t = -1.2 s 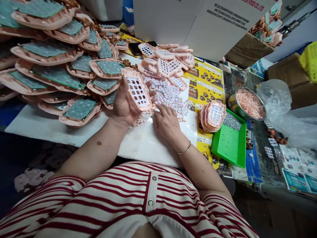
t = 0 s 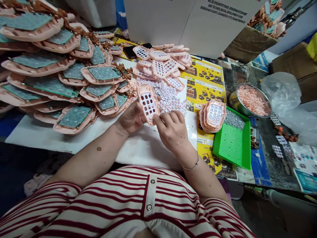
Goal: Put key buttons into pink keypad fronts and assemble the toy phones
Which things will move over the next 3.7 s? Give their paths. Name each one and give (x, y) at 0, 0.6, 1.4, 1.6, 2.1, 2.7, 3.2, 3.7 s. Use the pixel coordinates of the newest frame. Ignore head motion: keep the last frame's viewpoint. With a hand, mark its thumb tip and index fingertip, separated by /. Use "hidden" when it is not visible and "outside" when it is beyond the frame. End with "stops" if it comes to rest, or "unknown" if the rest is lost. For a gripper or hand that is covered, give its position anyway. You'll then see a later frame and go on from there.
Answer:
pink keypad front: (149, 104) (137, 95) (135, 93) (134, 94) (148, 106) (150, 108) (145, 99) (148, 106)
white key button sheet: hidden hidden hidden (156, 121) (163, 109) (150, 109) (145, 100) (148, 107)
left hand: (139, 101)/(155, 95) (124, 85)/(142, 78) (120, 81)/(138, 75) (120, 78)/(138, 76) (136, 103)/(156, 92) (139, 106)/(158, 99) (132, 92)/(151, 84) (133, 99)/(157, 91)
right hand: (159, 120)/(152, 119) (159, 122)/(161, 120) (156, 126)/(155, 120) (158, 132)/(151, 125) (171, 117)/(165, 109) (149, 132)/(149, 113) (171, 77)/(169, 80) (156, 128)/(148, 118)

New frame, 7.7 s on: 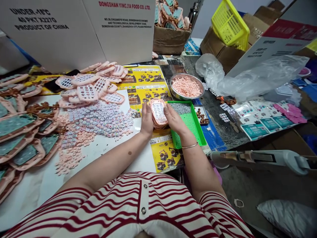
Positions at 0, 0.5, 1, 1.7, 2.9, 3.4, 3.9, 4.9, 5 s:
pink keypad front: hidden hidden hidden hidden (36, 129) (60, 128) (54, 130) (9, 132) (13, 131)
stack of pink keypad fronts: (158, 118) (159, 119) (156, 116) (153, 111) stops
right hand: (164, 107)/(164, 102) (164, 105)/(168, 101) (173, 101)/(177, 95) (94, 93)/(88, 85) (88, 126)/(92, 126) (80, 138)/(81, 140) (74, 145)/(67, 144) (113, 127)/(110, 116) (111, 125)/(110, 116)

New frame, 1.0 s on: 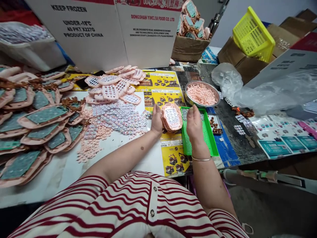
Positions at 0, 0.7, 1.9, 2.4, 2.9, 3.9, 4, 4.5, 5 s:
pink keypad front: hidden hidden (45, 125) (67, 123) (62, 124) (17, 123) (20, 123) (49, 126) (46, 130)
white key button sheet: hidden hidden hidden hidden hidden (116, 123) (116, 122) (59, 125) (59, 128)
left hand: (155, 104)/(159, 100) (65, 123)/(59, 108) (43, 108)/(76, 105) (77, 120)/(93, 115) (63, 116)/(91, 111) (16, 116)/(57, 102) (22, 117)/(64, 105) (60, 125)/(90, 115) (66, 130)/(94, 117)
right hand: (188, 109)/(191, 103) (115, 94)/(111, 86) (108, 123)/(110, 124) (100, 134)/(100, 136) (95, 139)/(89, 137) (127, 126)/(126, 116) (127, 124)/(126, 116) (88, 121)/(99, 117) (84, 127)/(93, 124)

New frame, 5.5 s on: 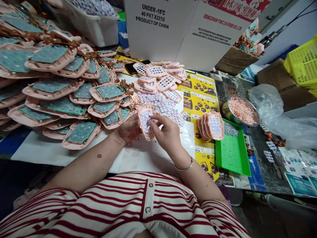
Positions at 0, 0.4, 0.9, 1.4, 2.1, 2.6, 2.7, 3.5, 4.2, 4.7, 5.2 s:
pink keypad front: (147, 121) (143, 116) (146, 119) (217, 127) stops
pink keypad front: hidden hidden hidden hidden hidden hidden hidden (125, 104) (128, 105) (143, 118) (146, 122)
white key button sheet: (147, 120) (143, 115) (146, 117) (217, 125) (213, 127) stops
left hand: (143, 120)/(154, 112) (135, 112)/(152, 111) (134, 111)/(151, 109) (142, 117)/(156, 113) (141, 116)/(155, 112) (140, 112)/(153, 108) (139, 108)/(152, 106) (110, 88)/(128, 89) (110, 89)/(133, 90) (136, 115)/(150, 107) (139, 119)/(155, 114)
right hand: (149, 120)/(150, 117) (134, 143)/(138, 119) (149, 134)/(143, 120) (214, 135)/(214, 125) (201, 135)/(218, 120) (177, 101)/(176, 96) (176, 97)/(175, 97) (137, 134)/(137, 131) (144, 132)/(148, 134) (159, 120)/(160, 122) (161, 122)/(159, 119)

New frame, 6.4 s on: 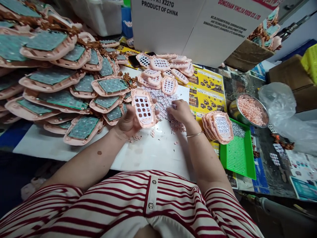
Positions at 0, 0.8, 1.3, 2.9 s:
white key button sheet: (171, 106) (184, 121) (165, 118) (151, 113)
left hand: (131, 102)/(148, 92) (132, 106)/(149, 93) (138, 113)/(155, 97) unknown
right hand: (170, 105)/(171, 103) (174, 122)/(170, 120) (172, 123)/(168, 122) (143, 136)/(142, 120)

